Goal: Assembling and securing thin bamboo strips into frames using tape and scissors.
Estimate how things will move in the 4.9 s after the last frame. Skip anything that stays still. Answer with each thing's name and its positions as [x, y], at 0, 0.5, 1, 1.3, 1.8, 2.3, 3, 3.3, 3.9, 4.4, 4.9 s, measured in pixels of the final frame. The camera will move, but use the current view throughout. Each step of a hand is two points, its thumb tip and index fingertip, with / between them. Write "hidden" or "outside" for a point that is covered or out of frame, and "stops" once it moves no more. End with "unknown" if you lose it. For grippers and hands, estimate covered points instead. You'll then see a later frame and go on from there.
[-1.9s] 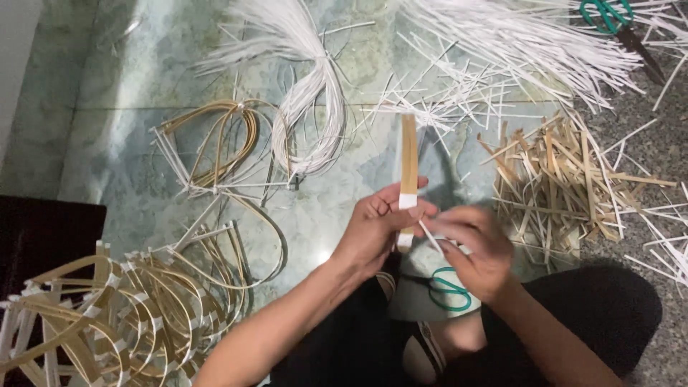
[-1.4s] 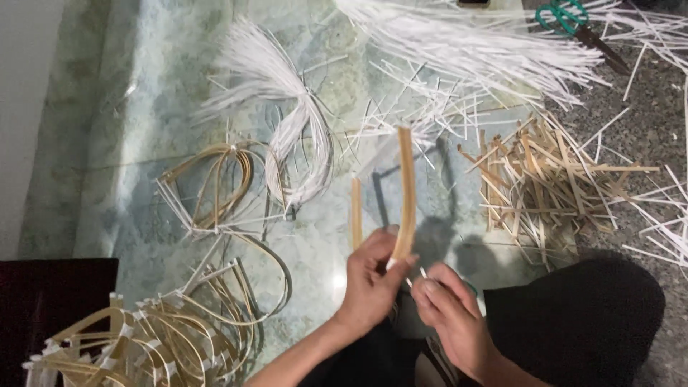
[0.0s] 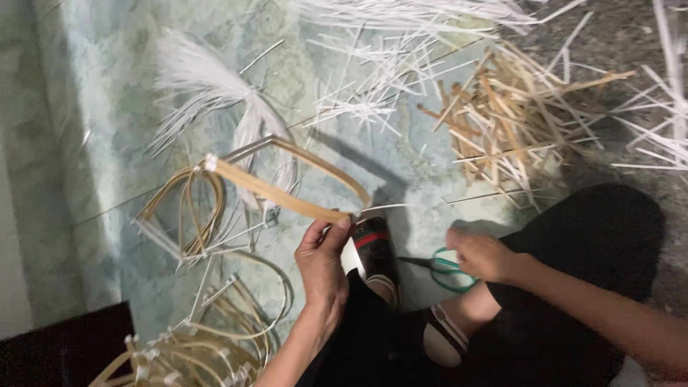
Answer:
arched bamboo frame with white bindings: [288, 188] [284, 193] [286, 194] [296, 186] [298, 187] [334, 205] [355, 187] [362, 198] [341, 190] [340, 191] [335, 194]
teal-handled scissors: [445, 268] [445, 256] [398, 239] [404, 240] [407, 241] [448, 240] stops
short white strip: hidden hidden hidden hidden hidden hidden [433, 141] [434, 187] [478, 119] hidden hidden
left hand: [343, 222]/[340, 213] [344, 223]/[342, 214] [343, 220]/[340, 213] [341, 219]/[338, 210] [345, 218]/[343, 210] [334, 211]/[331, 175] [355, 225]/[351, 188] [358, 220]/[361, 197] [332, 212]/[341, 201] [331, 213]/[340, 200] [323, 213]/[333, 201]
right hand: [464, 262]/[467, 261] [455, 269]/[456, 254] [388, 249]/[404, 229] [395, 244]/[407, 232] [394, 247]/[407, 234] [450, 225]/[466, 223] [452, 169]/[450, 168] [437, 199]/[436, 193] [482, 118]/[491, 127] [478, 167]/[493, 154] [435, 58]/[435, 65]

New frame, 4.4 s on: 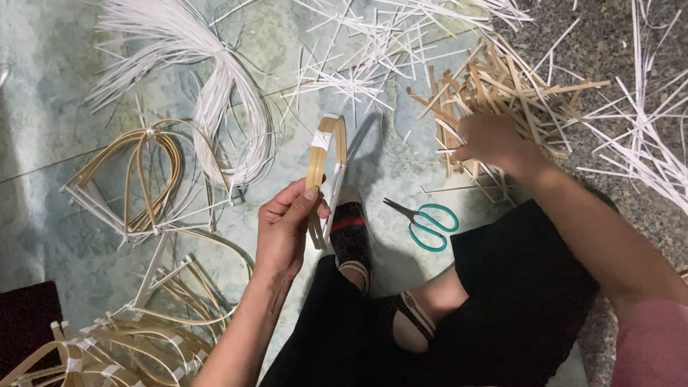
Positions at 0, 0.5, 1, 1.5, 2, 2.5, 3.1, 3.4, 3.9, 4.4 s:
arched bamboo frame with white bindings: [324, 170] [317, 173] [309, 176] [330, 175] [366, 185] [361, 193] [359, 190] [352, 199] [357, 204] [356, 206]
long white binding strip: hidden [426, 83] [404, 29] [377, 132] [356, 192] [363, 200] [378, 230] [385, 243] [398, 267] hidden
left hand: [313, 193]/[322, 180] [304, 193]/[315, 180] [297, 194]/[309, 182] [318, 201]/[320, 185] [347, 214]/[345, 190] [360, 215]/[368, 202] [359, 209]/[365, 211] [368, 223]/[372, 224] [367, 221]/[370, 228] [368, 230]/[374, 232]
right hand: [455, 156]/[470, 144] [435, 35]/[434, 43] [382, 30]/[382, 33] [397, 134]/[398, 139] [377, 206]/[365, 196] [392, 205]/[387, 191] [390, 222]/[368, 213] [384, 202]/[373, 190] [380, 213]/[388, 211] [386, 227]/[392, 221]

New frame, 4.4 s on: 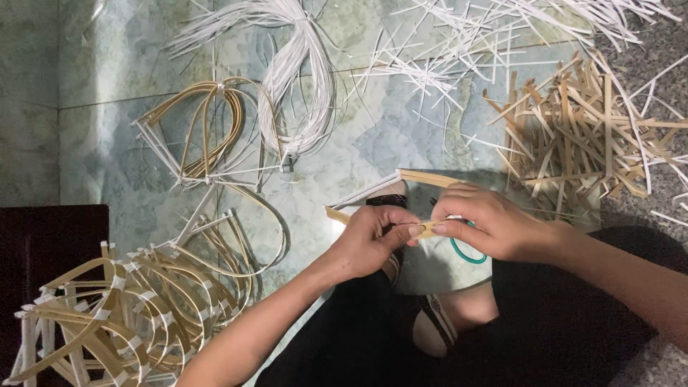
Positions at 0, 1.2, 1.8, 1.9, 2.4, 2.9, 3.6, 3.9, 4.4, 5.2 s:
arched bamboo frame with white bindings: [409, 204] [431, 198] [408, 210] [410, 212] [409, 203] [409, 209] [411, 205] [408, 204] [412, 209] [452, 165]
long white binding strip: hidden [447, 297] [429, 165] [428, 175] [428, 245] [432, 222] [429, 238] [439, 259] [438, 216] [441, 245]
left hand: [417, 231]/[421, 234] [415, 214]/[422, 212] [427, 237]/[429, 213] [431, 242]/[439, 224] [425, 217]/[432, 218] [430, 235]/[436, 235] [423, 219]/[427, 225] [424, 223]/[433, 224] [427, 239]/[434, 231] [418, 257]/[434, 243]
right hand: [438, 232]/[442, 227] [434, 245]/[432, 240] [433, 204]/[440, 205] [434, 203]/[448, 211] [434, 234]/[422, 233] [439, 217]/[436, 210] [451, 206]/[453, 204] [434, 238]/[428, 233] [436, 213]/[452, 215] [451, 238]/[457, 246]

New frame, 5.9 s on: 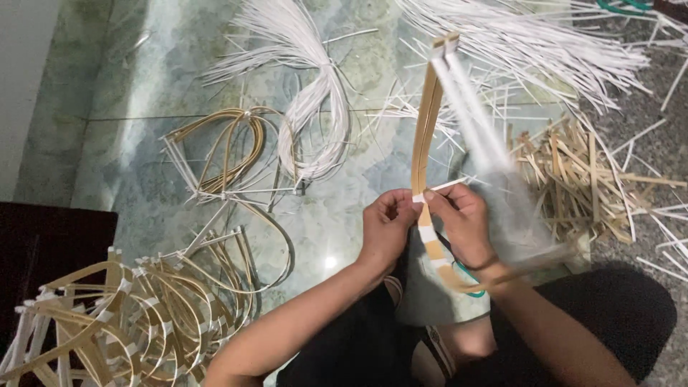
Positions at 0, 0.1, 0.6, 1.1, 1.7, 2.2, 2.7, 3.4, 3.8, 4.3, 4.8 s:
arched bamboo frame with white bindings: [451, 183] [431, 184] [457, 183] [471, 194] [468, 191] [473, 191] [473, 197] [471, 200] [470, 196] [471, 196] [468, 192]
long white binding strip: [435, 190] [412, 197] [410, 199] [415, 198] [414, 200] [416, 201] [414, 205] [409, 205] [407, 204] [405, 207] [414, 205]
left hand: [418, 203]/[417, 198] [411, 201]/[410, 194] [401, 203]/[410, 193] [402, 202]/[414, 191] [403, 200]/[414, 190] [405, 202]/[415, 193] [405, 205]/[414, 196] [402, 203]/[413, 196] [397, 201]/[405, 193] [395, 200]/[403, 192] [407, 203]/[416, 196]
right hand: [428, 196]/[425, 198] [421, 195]/[418, 201] [425, 191]/[428, 184] [422, 196]/[426, 188] [422, 200]/[423, 195] [422, 200]/[424, 196] [419, 207]/[422, 201] [419, 203]/[420, 194] [411, 214]/[412, 203] [415, 230]/[419, 207] [416, 241]/[407, 228]

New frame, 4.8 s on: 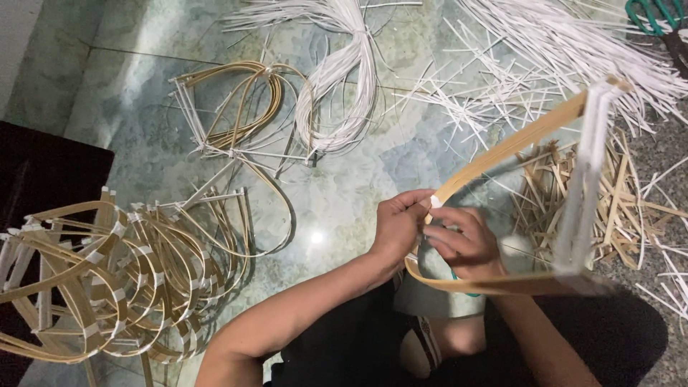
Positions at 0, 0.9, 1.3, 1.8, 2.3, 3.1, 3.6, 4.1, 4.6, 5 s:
arched bamboo frame with white bindings: [495, 199] [505, 245] [473, 190] [463, 210] [448, 172] [405, 137] [370, 133] [374, 137] [478, 217] [460, 230]
teal-handled scissors: [464, 279] [464, 279] [464, 279] [464, 279] [469, 270] [472, 263] [456, 264] [455, 259] [461, 281] [461, 281]
long white binding strip: [435, 204] [446, 214] [442, 205] [468, 227] [476, 237] [442, 224] [451, 203] [426, 204] hidden hidden
left hand: [427, 200]/[438, 195] [435, 205]/[447, 198] [442, 192]/[434, 144] [457, 228]/[456, 177] [461, 213]/[469, 217] [414, 192]/[414, 164] [413, 203]/[411, 187] [415, 208]/[415, 194] [443, 285]/[454, 277] [469, 254]/[481, 262]
right hand: [431, 241]/[427, 226] [460, 227]/[454, 225] [439, 274]/[425, 271] [460, 240]/[467, 233] [494, 244]/[473, 247] [473, 278]/[482, 257] [440, 267]/[456, 248] [444, 258]/[458, 252] [517, 189]/[510, 181] [492, 204]/[485, 194]

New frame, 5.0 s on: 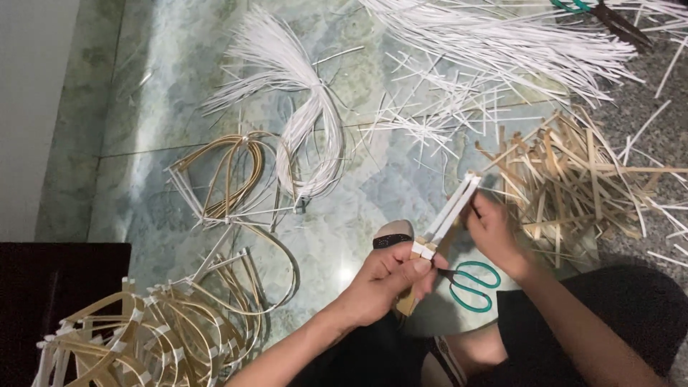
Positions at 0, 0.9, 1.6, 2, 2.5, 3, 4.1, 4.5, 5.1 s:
arched bamboo frame with white bindings: [439, 239] [185, 232] [48, 356] outside outside hidden hidden hidden hidden
bunch of arched bamboo frames: [220, 177] [220, 177] [220, 177] [220, 177] [220, 177] [222, 189] [214, 178] [197, 176] [509, 189]
left hand: [426, 265]/[443, 269] [133, 219]/[137, 207] outside outside [262, 150]/[246, 170] [269, 140]/[244, 162] [262, 147]/[248, 153] [199, 136]/[201, 138] [495, 210]/[492, 203]
right hand: [463, 206]/[454, 198] [467, 235]/[480, 240] [444, 176]/[445, 163] [427, 230]/[425, 223] [416, 231]/[417, 226] [408, 227]/[407, 223] [401, 228]/[402, 226] [409, 236]/[409, 236] [533, 237]/[539, 210]

